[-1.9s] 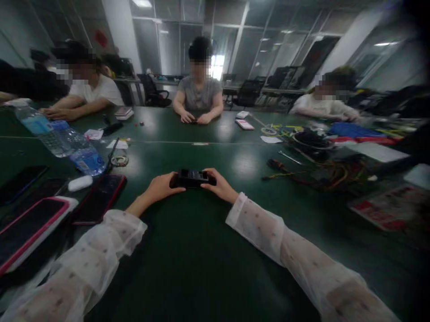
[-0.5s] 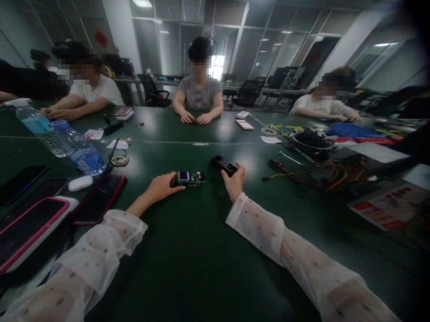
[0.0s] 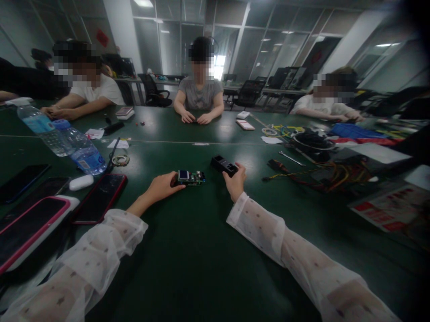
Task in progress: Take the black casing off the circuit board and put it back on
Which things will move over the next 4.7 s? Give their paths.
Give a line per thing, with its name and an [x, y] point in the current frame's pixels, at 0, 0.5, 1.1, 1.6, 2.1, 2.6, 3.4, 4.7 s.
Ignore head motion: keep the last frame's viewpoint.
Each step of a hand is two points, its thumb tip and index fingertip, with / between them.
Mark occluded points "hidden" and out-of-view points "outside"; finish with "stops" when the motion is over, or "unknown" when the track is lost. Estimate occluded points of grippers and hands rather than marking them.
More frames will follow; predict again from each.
black casing: [224, 165] [219, 164] [196, 171] [191, 177] [191, 177] [191, 177] [194, 177] [217, 162]
left hand: [184, 186]/[178, 180] [184, 186]/[178, 180] [184, 185]/[179, 178] [185, 187]/[179, 170] [185, 186]/[178, 173] [185, 186]/[178, 173] [185, 187]/[179, 174] [185, 187]/[180, 179]
right hand: [225, 173]/[235, 164] [220, 171]/[229, 163] [207, 181]/[207, 164] [202, 185]/[202, 166] [200, 188]/[201, 169] [200, 187]/[201, 169] [203, 186]/[203, 169] [223, 171]/[227, 162]

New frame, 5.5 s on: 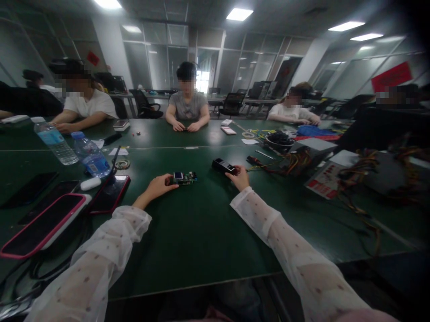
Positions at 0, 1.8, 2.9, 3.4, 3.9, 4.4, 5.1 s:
black casing: [224, 167] hidden [196, 179] [185, 188] [183, 191] stops
circuit board with small screen: [183, 178] [181, 192] [179, 193] [179, 197] hidden hidden hidden
left hand: [178, 185]/[174, 179] [172, 204]/[170, 191] stops

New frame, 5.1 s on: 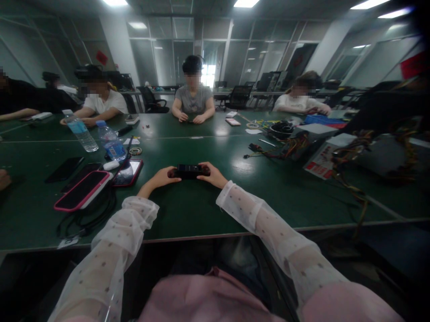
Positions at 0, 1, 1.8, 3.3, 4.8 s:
black casing: [190, 170] [190, 170] [195, 161] [226, 158] [216, 152]
right hand: [199, 178]/[199, 165] [199, 178]/[199, 165] [203, 169]/[205, 158] [225, 162]/[235, 156] [219, 158]/[225, 152]

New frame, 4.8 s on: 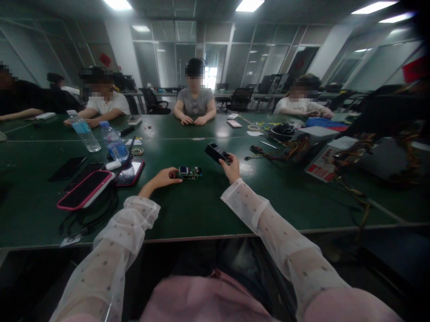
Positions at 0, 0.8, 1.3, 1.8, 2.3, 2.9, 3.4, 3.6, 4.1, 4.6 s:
black casing: [218, 154] [193, 164] [191, 170] stops
right hand: [221, 160]/[227, 153] [202, 169]/[202, 159] [200, 177]/[199, 164] [200, 179]/[199, 164] stops

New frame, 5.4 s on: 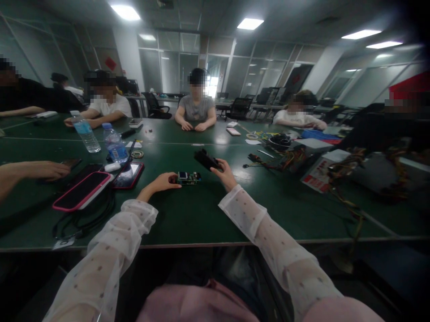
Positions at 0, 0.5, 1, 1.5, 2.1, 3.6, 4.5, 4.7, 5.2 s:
black casing: [207, 161] [231, 163] [230, 164] [231, 165] [230, 165] [190, 170] [188, 176] stops
right hand: [212, 169]/[216, 160] [230, 170]/[239, 164] [229, 169]/[245, 162] [230, 167]/[249, 159] [230, 170]/[239, 165] [199, 177]/[200, 165] [197, 183]/[198, 170] stops

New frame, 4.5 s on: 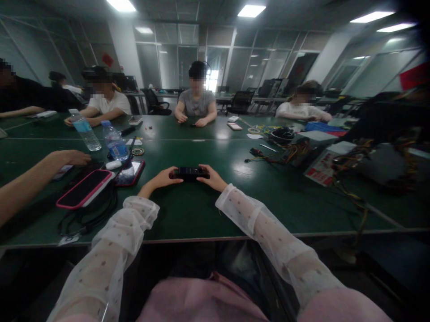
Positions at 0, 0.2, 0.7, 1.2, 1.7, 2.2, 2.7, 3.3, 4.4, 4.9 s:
left hand: [182, 181]/[180, 171] [182, 180]/[180, 171] [182, 181]/[180, 172] [182, 181]/[180, 172] [181, 176]/[180, 171] [141, 170]/[129, 166] [142, 169]/[131, 164] [144, 167]/[126, 164] [138, 159]/[118, 151] [139, 159]/[120, 150]
right hand: [198, 179]/[199, 166] [198, 179]/[198, 166] [198, 180]/[198, 168] [198, 181]/[198, 168] [198, 180]/[198, 168] [198, 181]/[198, 168] [198, 180]/[198, 168] [197, 179]/[201, 163] [141, 155]/[129, 159] [139, 155]/[128, 158]

